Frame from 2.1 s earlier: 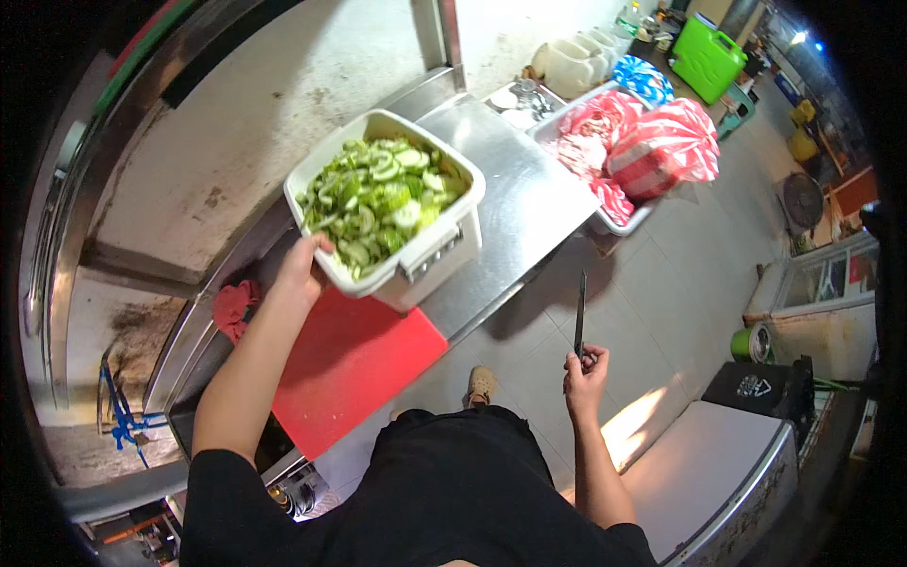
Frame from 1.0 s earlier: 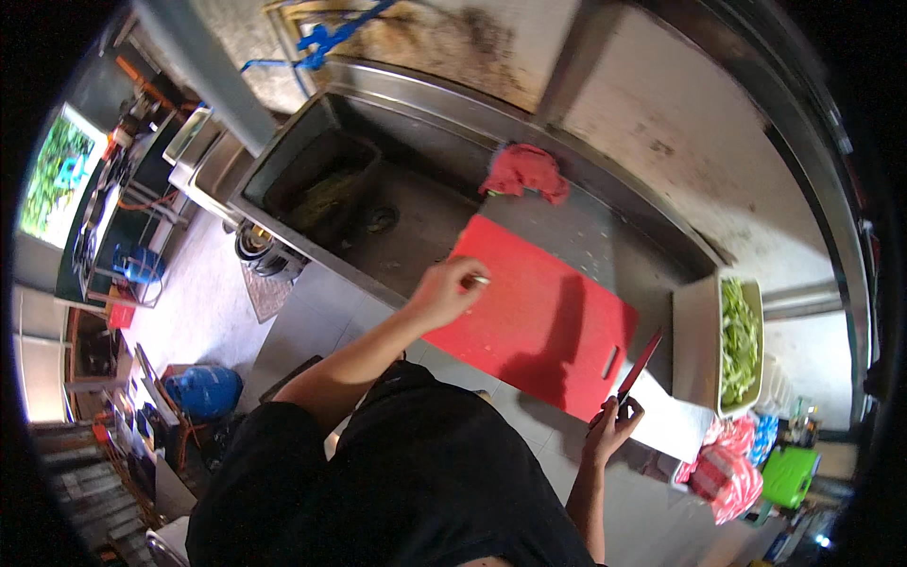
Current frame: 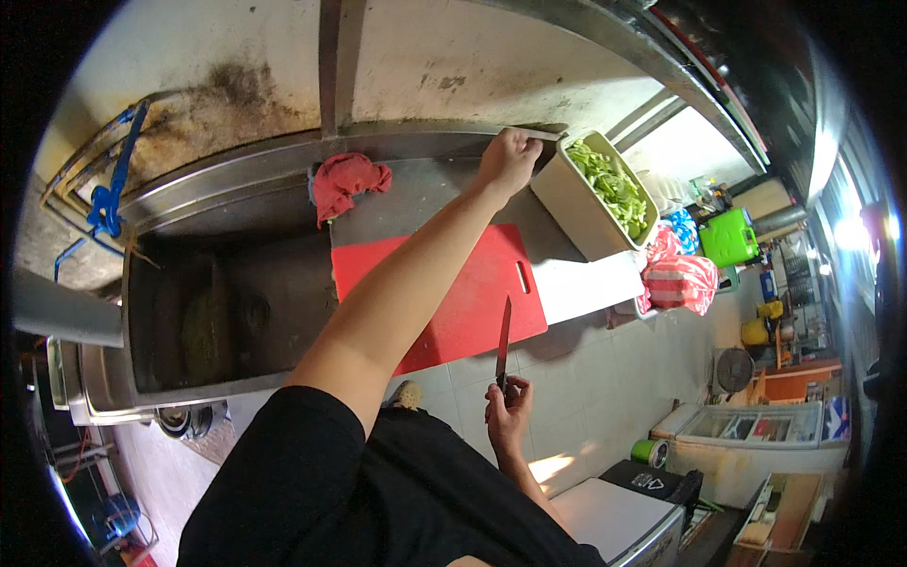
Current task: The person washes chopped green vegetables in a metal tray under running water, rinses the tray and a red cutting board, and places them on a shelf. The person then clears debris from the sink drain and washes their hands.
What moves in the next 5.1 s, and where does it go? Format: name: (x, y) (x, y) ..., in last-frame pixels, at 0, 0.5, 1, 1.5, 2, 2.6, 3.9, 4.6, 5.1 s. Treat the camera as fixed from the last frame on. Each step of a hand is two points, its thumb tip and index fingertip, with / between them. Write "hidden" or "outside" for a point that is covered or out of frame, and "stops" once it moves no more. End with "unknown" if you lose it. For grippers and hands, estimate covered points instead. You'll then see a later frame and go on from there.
black-handled kitchen knife: (503, 352) (450, 322) (450, 370) (451, 389) (443, 368) (506, 362) (478, 313) (365, 355) (346, 346)
bunch of vegetable scraps: (339, 343) (339, 343) (339, 343) (335, 352) (329, 361) hidden hidden hidden hidden
left hand: (543, 143)/(530, 139) (294, 303)/(294, 292) (357, 315)/(363, 301) (365, 359)/(367, 356) (354, 359)/(356, 355) (296, 350)/(281, 355) (99, 289)/(105, 285) (125, 213)/(138, 203) (216, 248)/(220, 255)
right hand: (493, 386)/(506, 382) (456, 359)/(466, 350) (440, 408)/(455, 406) (440, 429)/(456, 424) (437, 411)/(451, 405) (499, 396)/(509, 389) (476, 349)/(486, 341) (364, 385)/(375, 376) (345, 382)/(358, 373)

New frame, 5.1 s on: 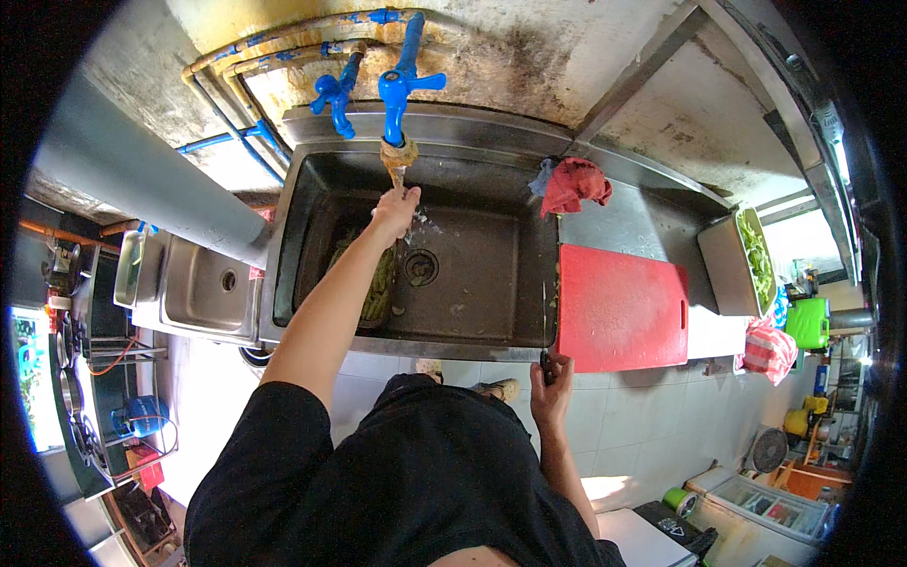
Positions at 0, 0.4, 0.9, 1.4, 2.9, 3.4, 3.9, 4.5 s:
black-handled kitchen knife: (546, 333) (553, 324) (601, 319) (553, 292) (599, 316) (601, 326) (616, 353) (611, 358)
dark brown plastic tub: (354, 276) (354, 276) (354, 276) (354, 276) (359, 240) (444, 270) (518, 273) (529, 279)
blue faucet handle: (407, 84) (407, 84) (387, 97) (393, 91) stops
left hand: (419, 197)/(416, 205) (413, 271)/(404, 262) (416, 104)/(412, 94) (314, 277)/(288, 278) (300, 225)/(303, 226) (388, 240)/(382, 243) (483, 228)/(471, 213) (512, 213)/(496, 200)
right hand: (536, 365)/(549, 360) (542, 354)/(554, 350) (586, 347)/(601, 343) (545, 317)/(553, 314) (580, 349)/(594, 342) (597, 363)/(597, 359) (613, 390)/(609, 384) (612, 391)/(606, 385)

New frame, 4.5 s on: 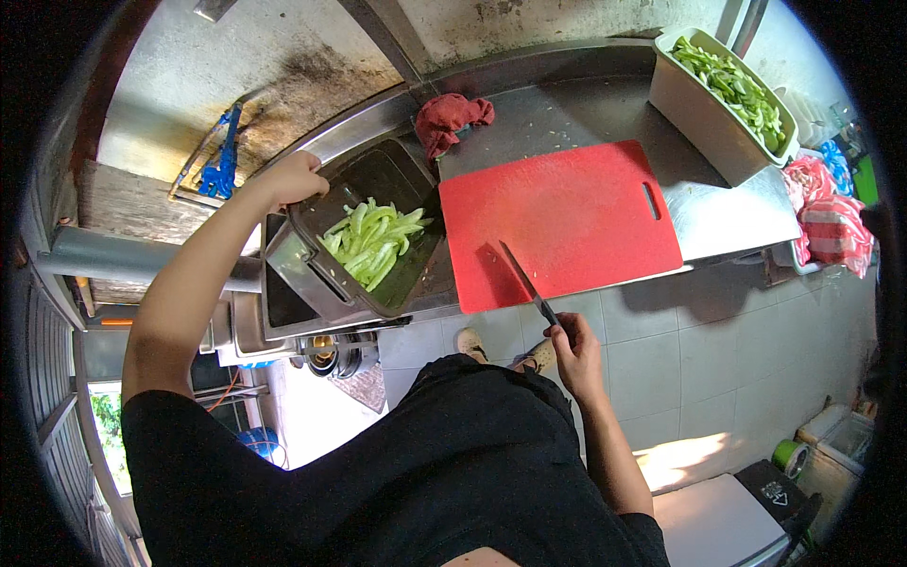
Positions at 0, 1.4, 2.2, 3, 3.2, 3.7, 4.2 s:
black-handled kitchen knife: (529, 285) (546, 280) (551, 283) (551, 287) (556, 268) (531, 250) (531, 250)
dark brown plastic tub: (357, 234) (382, 214) (393, 212) (365, 235) (343, 230) (328, 207) (569, 211)
left hand: (324, 191)/(316, 188) (369, 168)/(361, 163) (386, 163)/(375, 157) (325, 204)/(324, 201) (293, 230)/(300, 225) (280, 206)/(285, 200) (462, 166)/(470, 168)
right hand: (556, 327)/(556, 321) (568, 325)/(567, 318) (569, 331)/(566, 323) (566, 329)/(571, 322) (558, 315)/(571, 305) (480, 314)/(496, 302) (631, 456)/(637, 447)

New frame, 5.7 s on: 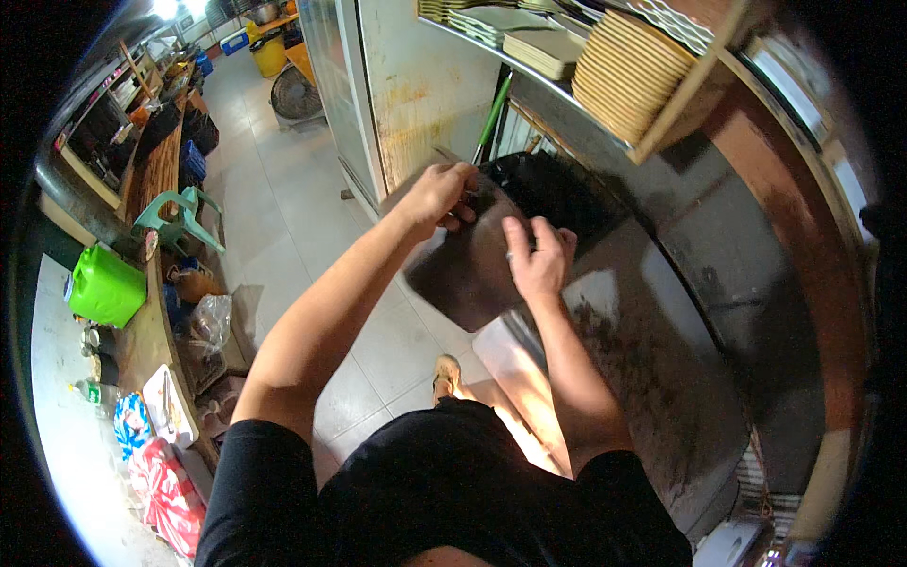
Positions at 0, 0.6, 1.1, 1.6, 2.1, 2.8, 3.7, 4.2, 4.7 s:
dark brown plastic tub: (461, 248) (525, 201) (545, 185) (384, 231) outside outside hidden hidden outside
left hand: (474, 174)/(470, 195) (479, 278)/(469, 264) (423, 318)/(416, 306) (320, 446)/(326, 446) outside outside unknown
right hand: (509, 226)/(528, 240) (595, 212)/(576, 221) (610, 207)/(590, 207) (394, 295)/(401, 280) outside outside unknown

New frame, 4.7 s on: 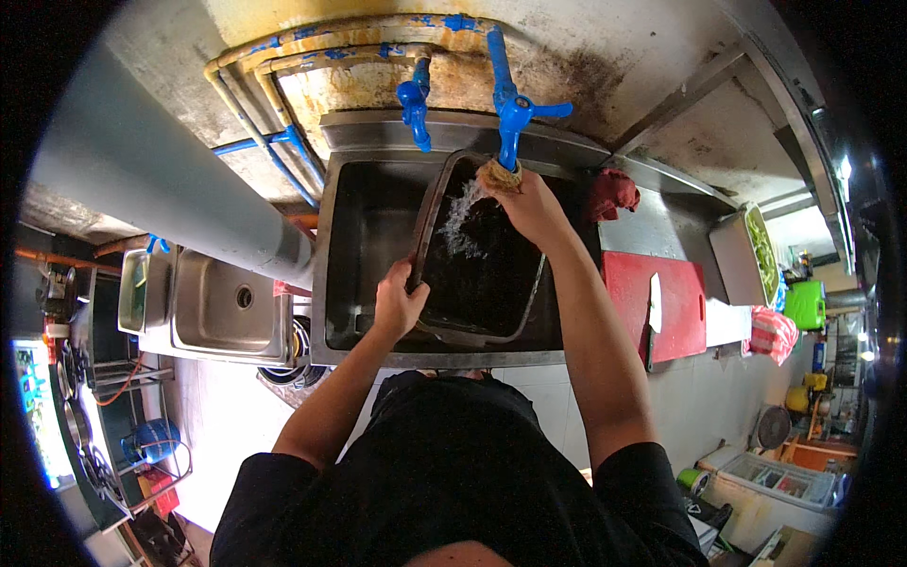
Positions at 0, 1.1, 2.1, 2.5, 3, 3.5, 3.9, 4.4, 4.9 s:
dark brown plastic tub: (479, 252) (440, 240) (412, 246) (412, 249) (462, 255) (468, 245) (512, 247) (524, 246) (558, 258)
left hand: (420, 283)/(413, 262) (393, 278)/(393, 260) (372, 288)/(366, 266) (373, 299)/(367, 272) (405, 288)/(403, 276) (394, 277)/(398, 263) (443, 262)/(435, 242) (494, 266)/(485, 266) (480, 243)/(474, 248)
right hand: (471, 200)/(475, 200) (449, 208)/(452, 211) (461, 213)/(473, 214) (447, 206)/(451, 198) (472, 190)/(472, 183) (519, 285)/(522, 284) (531, 299)/(541, 291) (510, 338)/(514, 328) (546, 320)/(554, 319)

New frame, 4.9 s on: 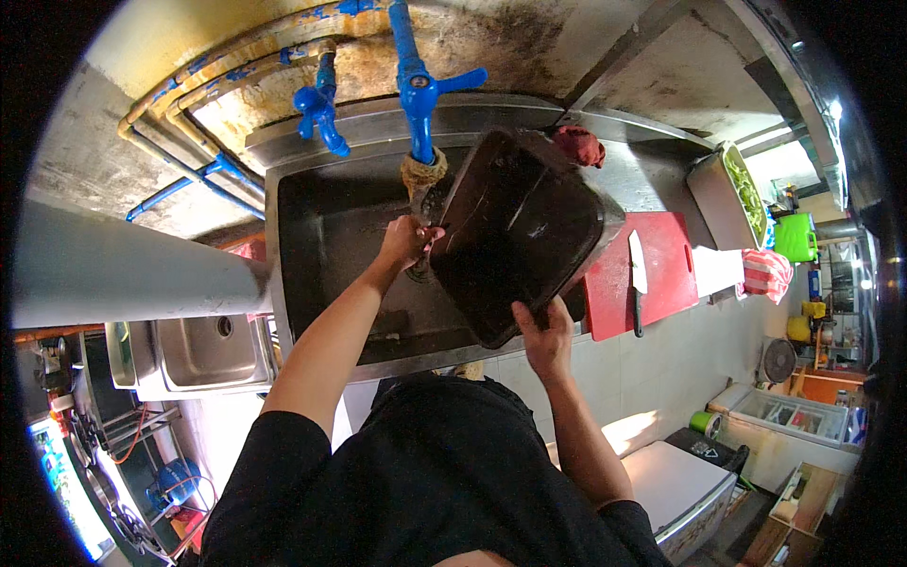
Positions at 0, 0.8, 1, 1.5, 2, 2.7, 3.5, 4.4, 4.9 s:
black-handled kitchen knife: (638, 281) (638, 281) (638, 281) (638, 281) (638, 281) (638, 281) (638, 281) (497, 270) (425, 242)
dark brown plastic tub: (522, 234) (491, 207) (463, 241) (387, 275) (539, 213) (668, 251) (652, 559) hidden hidden
left hand: (438, 230)/(433, 235) (402, 180)/(399, 172) (377, 203)/(369, 196) (304, 235)/(295, 236) (499, 284)/(506, 282) (521, 245)/(514, 224) (602, 285)/(582, 271) (457, 271)/(447, 266) (405, 224)/(396, 219)
right hand: (516, 306)/(525, 303) (472, 302)/(480, 302) (472, 309)/(475, 309) (465, 276)/(463, 291) (460, 243)/(472, 246) (662, 234)/(658, 246) outside (577, 380)/(570, 374) (577, 406)/(569, 409)

